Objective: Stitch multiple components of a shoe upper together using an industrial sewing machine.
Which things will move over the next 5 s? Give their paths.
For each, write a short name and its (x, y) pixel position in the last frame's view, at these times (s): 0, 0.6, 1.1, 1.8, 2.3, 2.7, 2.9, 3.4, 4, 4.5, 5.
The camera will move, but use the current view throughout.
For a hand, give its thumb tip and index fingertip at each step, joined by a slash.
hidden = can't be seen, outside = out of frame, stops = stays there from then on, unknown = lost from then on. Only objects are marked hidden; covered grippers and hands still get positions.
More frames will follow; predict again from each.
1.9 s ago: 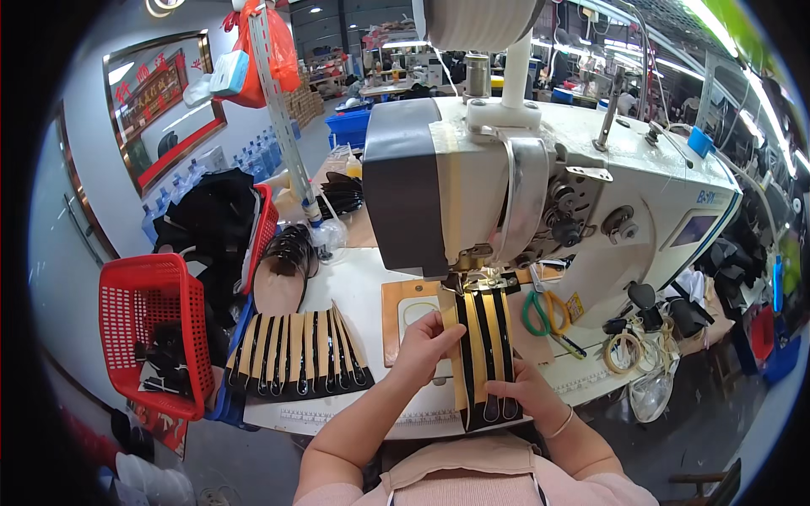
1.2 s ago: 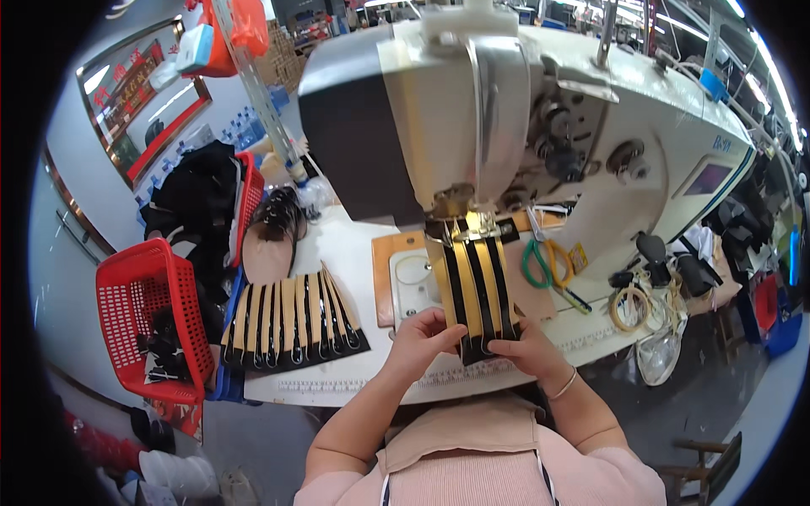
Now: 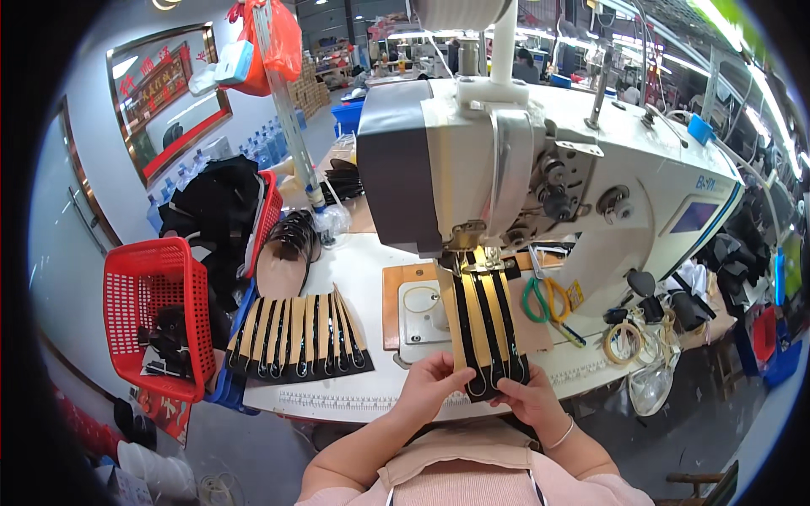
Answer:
tan shoe upper with three black straps: (482, 324) (481, 302) (479, 283) (476, 272) (480, 272) (477, 266) (477, 267) (479, 264) (471, 267) (471, 269) (457, 269)
left hand: (469, 371)/(464, 369) (466, 345)/(461, 341) (461, 317)/(458, 316) (460, 310)/(458, 317) (461, 314)/(458, 320) (456, 291)/(452, 302) (456, 292)/(448, 305) (449, 280)/(445, 289) (445, 272)/(448, 276) (443, 267)/(443, 274) (439, 266)/(439, 276)
right hand: (502, 382)/(497, 369) (497, 354)/(490, 343) (494, 329)/(489, 315) (491, 316)/(486, 304) (492, 314)/(487, 304) (485, 300)/(483, 291) (484, 309)/(503, 290) (477, 305)/(468, 295) (476, 299)/(471, 286) (516, 345)/(514, 336) (541, 371)/(541, 364)

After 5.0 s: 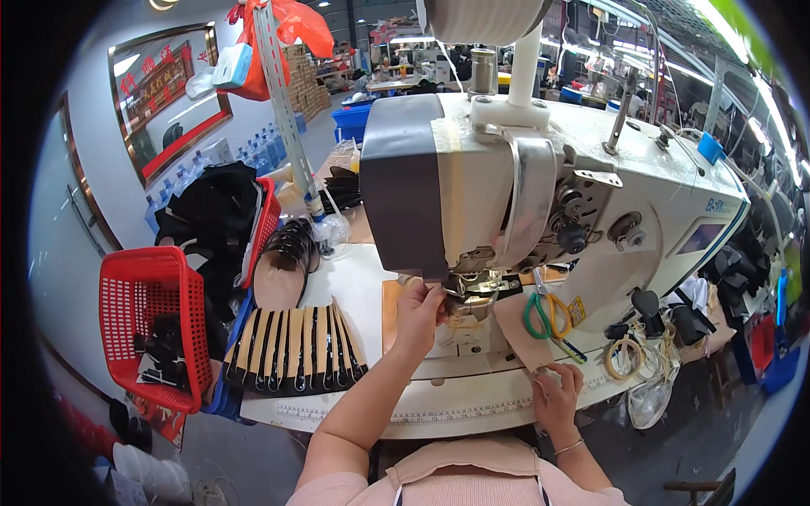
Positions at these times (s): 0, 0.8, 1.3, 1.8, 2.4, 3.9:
tan shoe upper with three black straps: (458, 288) (397, 297) (392, 307) (426, 316) (419, 339) (449, 346)
left hand: (439, 283)/(439, 294) (443, 291)/(448, 312) (447, 295)/(454, 312) (463, 376)/(463, 376) (441, 303)/(435, 298) (454, 301)/(445, 292)
right hand: (540, 387)/(541, 380) (539, 386)/(540, 379) (536, 386)/(538, 378) (519, 369)/(522, 365) (450, 311)/(445, 327) (468, 319)/(464, 324)

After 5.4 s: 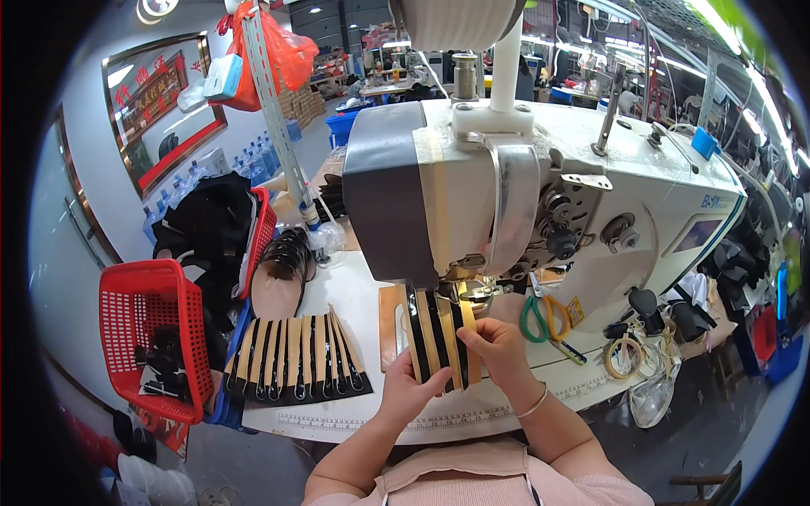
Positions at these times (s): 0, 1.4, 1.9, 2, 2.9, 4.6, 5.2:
tan shoe upper with three black straps: (440, 334) (450, 302) (442, 293) (435, 293) (357, 323) (402, 274) (402, 274)
tan shoe upper with two black straps: (508, 310) (508, 310) (508, 310) (508, 310) (508, 310) (506, 324) (479, 371)
small thread snips: (570, 350) (570, 350) (570, 350) (564, 352) (419, 364) (583, 374) (583, 374)
left hand: (450, 370)/(442, 351) (433, 295)/(426, 283) (430, 280)/(428, 269) (422, 274)/(421, 263) (379, 354)/(367, 329) (413, 322)/(413, 314) (476, 368)/(475, 349)
right hand: (462, 332)/(463, 338) (461, 321)/(456, 328) (507, 345)/(509, 344) (550, 346)/(554, 336) (434, 367)/(440, 345) (509, 356)/(508, 337) (508, 359)/(500, 343)

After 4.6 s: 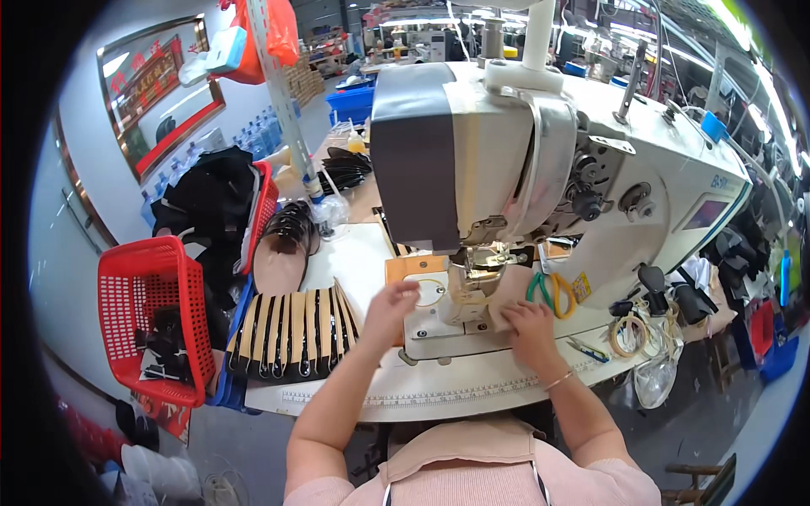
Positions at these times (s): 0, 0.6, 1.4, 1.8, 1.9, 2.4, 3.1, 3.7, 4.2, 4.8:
tan shoe upper with two black straps: (510, 297) (485, 342) (460, 346) (460, 340) (455, 337) (452, 328) (452, 326) (456, 323) (448, 319) (448, 316)
left hand: (416, 296)/(415, 289) (482, 342)/(480, 322) (453, 279)/(451, 272) (458, 282)/(454, 275) (456, 282)/(451, 275) (458, 284)/(452, 277) (460, 281)/(450, 276) (466, 358)/(455, 339) (464, 370)/(460, 355) (463, 369)/(458, 358)
right hand: (512, 331)/(511, 312) (514, 332)/(506, 316) (466, 293)/(448, 302) (470, 294)/(452, 299) (470, 296)/(455, 301) (510, 273)/(505, 269) (483, 284)/(484, 273) (495, 330)/(489, 320) (479, 377)/(479, 371) (479, 374)/(471, 378)

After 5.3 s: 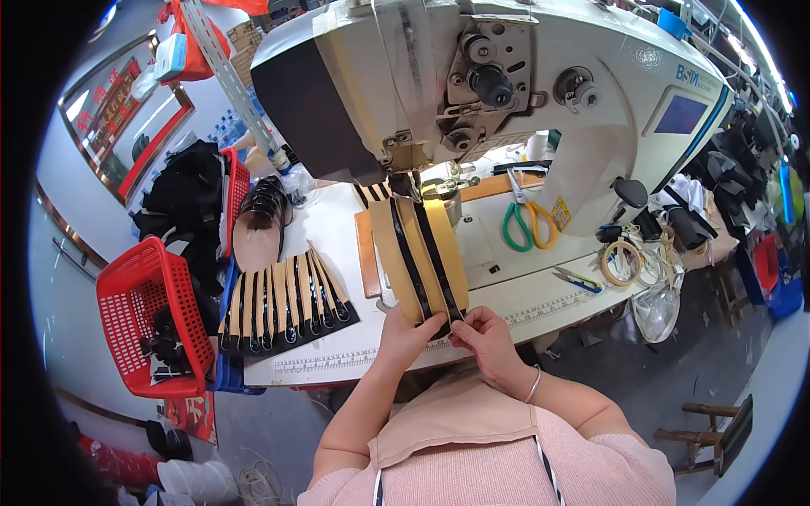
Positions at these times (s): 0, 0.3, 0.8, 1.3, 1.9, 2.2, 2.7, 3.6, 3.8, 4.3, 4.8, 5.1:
tan shoe upper with two black straps: (419, 259) (421, 257) (432, 275) (432, 268) (430, 258) (424, 249) (418, 238) (412, 219) stops
left hand: (442, 315)/(437, 302) (446, 313)/(441, 299) (454, 336)/(449, 314) (457, 322)/(451, 305) (449, 300)/(446, 286) (442, 284)/(437, 265) (429, 258)/(429, 244) (420, 222)/(419, 215) (419, 226)/(419, 217) (417, 217)/(416, 208) (411, 206)/(409, 188) (409, 206)/(405, 198)
right hand: (457, 324)/(465, 325) (455, 324)/(465, 324) (465, 349)/(461, 345) (465, 334)/(463, 332) (459, 318)/(453, 312) (454, 303)/(447, 299) (442, 277)/(439, 277) (431, 237)/(438, 248) (427, 236)/(436, 251) (432, 239)/(442, 240) (436, 231)/(432, 218) (442, 237)/(437, 225)

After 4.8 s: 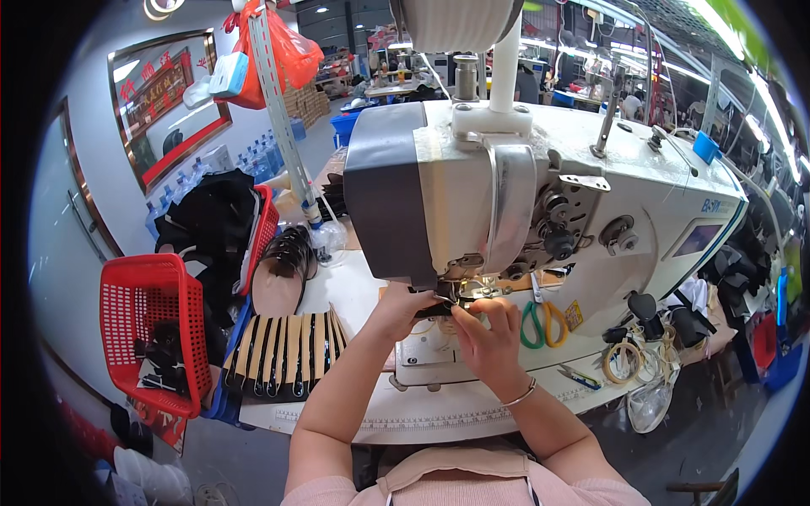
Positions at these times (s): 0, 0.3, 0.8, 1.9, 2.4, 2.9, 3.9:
tan shoe upper with two black straps: (437, 301) (438, 304) (423, 302) (433, 314) (433, 333) (444, 341) (468, 346)
left hand: (442, 294)/(442, 275) (439, 293)/(436, 284) (439, 295)/(434, 286) (424, 293)/(414, 283) (450, 307)/(451, 297) (446, 302)/(454, 302) (457, 313)/(462, 324)
right hand: (462, 322)/(461, 311) (467, 328)/(465, 318) (469, 343)/(470, 334) (469, 336)/(468, 339) (463, 347)/(466, 330) (480, 341)/(471, 325) (504, 306)/(499, 301)

